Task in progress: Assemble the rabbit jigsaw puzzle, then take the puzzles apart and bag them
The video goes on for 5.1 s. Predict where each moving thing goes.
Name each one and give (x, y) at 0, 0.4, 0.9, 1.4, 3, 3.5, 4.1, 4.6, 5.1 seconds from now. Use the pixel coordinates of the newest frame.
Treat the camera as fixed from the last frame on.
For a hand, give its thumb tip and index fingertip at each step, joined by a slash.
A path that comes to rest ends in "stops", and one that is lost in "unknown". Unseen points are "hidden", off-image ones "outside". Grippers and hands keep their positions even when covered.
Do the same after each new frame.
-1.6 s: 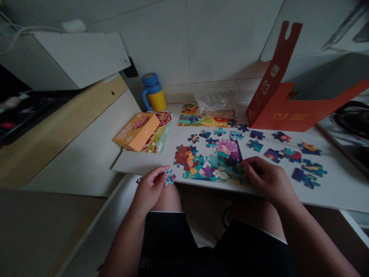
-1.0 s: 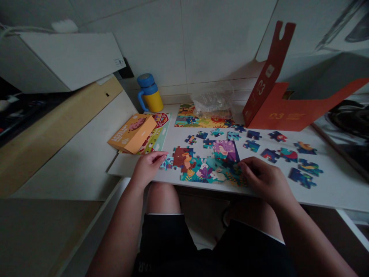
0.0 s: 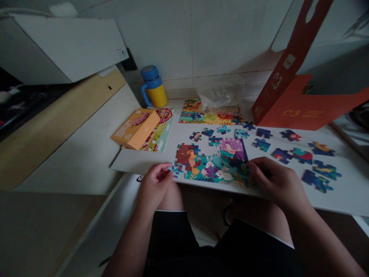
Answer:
light blue leaf-pattern puzzle piece: (176, 171) (179, 170) (180, 170) (181, 170) (185, 168) stops
left hand: (173, 172)/(171, 165) (175, 172)/(174, 169) (181, 178)/(180, 171) (180, 180)/(185, 172) (188, 202)/(187, 181) (192, 199)/(193, 179) (195, 194)/(194, 176) (188, 188)/(184, 172) (190, 192)/(188, 177)
right hand: (250, 167)/(250, 168) (250, 166)/(250, 168) (250, 167)/(250, 169) (249, 167)/(249, 169) (255, 170)/(254, 169) (287, 185)/(288, 183) (277, 197)/(276, 193) (245, 193)/(248, 175) (250, 196)/(256, 180)

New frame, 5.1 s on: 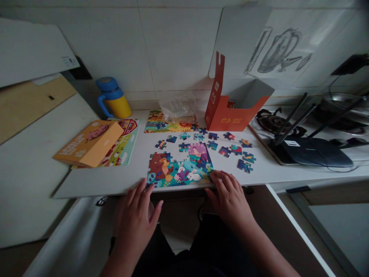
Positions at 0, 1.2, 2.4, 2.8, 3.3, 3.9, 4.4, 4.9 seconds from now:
left hand: (158, 201)/(154, 186) (155, 198)/(155, 185) (154, 201)/(154, 185) (155, 200)/(155, 185) (155, 201)/(155, 185) (156, 201)/(156, 185) (169, 171)/(167, 166) (201, 127)/(191, 125)
right hand: (207, 190)/(210, 176) (204, 169)/(209, 159) (203, 170)/(203, 162) stops

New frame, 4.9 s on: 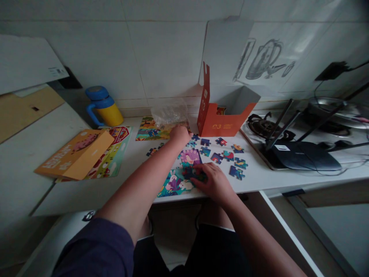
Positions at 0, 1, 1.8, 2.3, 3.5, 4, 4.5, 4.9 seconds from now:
dark blue and brown puzzle piece: (188, 132) (160, 145) (144, 159) (147, 159) stops
dark puzzle piece with orange and pink patch: (152, 152) (152, 152) (152, 152) (147, 153) (136, 145) (136, 145) hidden hidden
navy blue puzzle piece: (195, 137) (195, 137) (195, 137) (195, 137) (196, 136) (184, 134) (153, 140) (156, 144)
left hand: (192, 134)/(183, 132) (164, 145)/(162, 147) (146, 157)/(150, 152) (150, 159)/(152, 156) (195, 142)/(193, 136) (182, 135)/(180, 130) (152, 147)/(147, 144) (153, 143)/(153, 146)
right hand: (193, 178)/(193, 169) (193, 178)/(194, 170) (193, 178)/(194, 175) (193, 178)/(194, 174) (194, 176)/(195, 174) (194, 176)/(195, 174) (185, 160)/(185, 157) (154, 141)/(157, 143)

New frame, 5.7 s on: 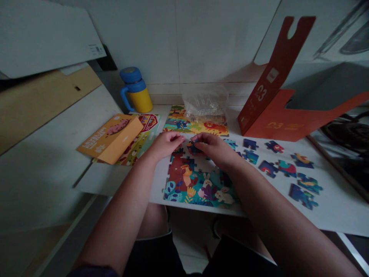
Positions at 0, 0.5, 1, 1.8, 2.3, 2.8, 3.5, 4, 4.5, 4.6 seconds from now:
navy blue puzzle piece: (194, 147) (189, 151) (188, 152) stops
blue puzzle piece with orange animal face: (302, 160) (302, 160) (302, 160) (302, 160) (302, 160) (302, 160) (302, 160) (304, 162) (302, 154) (285, 150)
left hand: (186, 138)/(184, 143) (185, 140)/(182, 145) (185, 142)/(182, 147) (175, 131)/(172, 135) (175, 129)/(172, 134) (175, 129)/(172, 134) (184, 136)/(182, 137) (194, 144)/(194, 137) (195, 145)/(188, 139) (194, 141)/(187, 138)
right hand: (194, 145)/(191, 142) (193, 150)/(191, 149) (191, 151)/(189, 150) (188, 152)/(188, 151) (166, 183)/(169, 187) (257, 164)/(261, 160) (293, 156)/(314, 163) (294, 158)/(315, 168) (287, 153)/(298, 154) (274, 150)/(279, 149)

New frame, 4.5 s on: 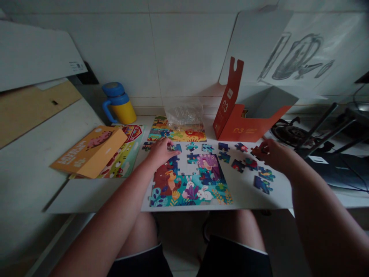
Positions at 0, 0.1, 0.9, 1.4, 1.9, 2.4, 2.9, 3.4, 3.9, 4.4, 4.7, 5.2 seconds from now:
blue puzzle piece with orange animal face: (259, 152) (245, 150) (171, 151) stops
blue and teal puzzle piece: (176, 148) (172, 146) (156, 133) (157, 134) (155, 132) (149, 134) (156, 136) (157, 136) (157, 136) (150, 134) (162, 136) (164, 135)
left hand: (178, 152)/(172, 147) (177, 149)/(171, 146) (159, 134)/(154, 130) (159, 134)/(155, 131) (156, 133)/(152, 130) (148, 134)/(144, 130) (155, 137)/(153, 132) (157, 139)/(154, 132) (157, 140)/(154, 131) (151, 138)/(147, 130) (161, 139)/(157, 132) (164, 140)/(159, 132)
right hand: (250, 152)/(258, 152) (239, 150)/(244, 149) (175, 150)/(171, 146) (173, 151)/(169, 145) (171, 153)/(170, 150) (171, 156)/(170, 150) (172, 153)/(171, 149) (182, 142)/(181, 140) (216, 144)/(222, 147) unknown

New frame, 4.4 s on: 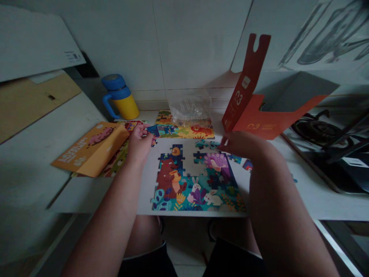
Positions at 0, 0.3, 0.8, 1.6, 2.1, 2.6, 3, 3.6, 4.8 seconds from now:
blue and teal puzzle piece: (153, 131) (165, 132) (167, 131) (122, 124) (148, 129) hidden hidden hidden hidden
left hand: (153, 135)/(149, 126) (164, 136)/(160, 128) (167, 137)/(162, 128) (123, 129)/(115, 130) (146, 130)/(140, 128) (176, 157)/(171, 155) (177, 159)/(171, 156) (176, 161)/(173, 155) (144, 133)/(144, 129)

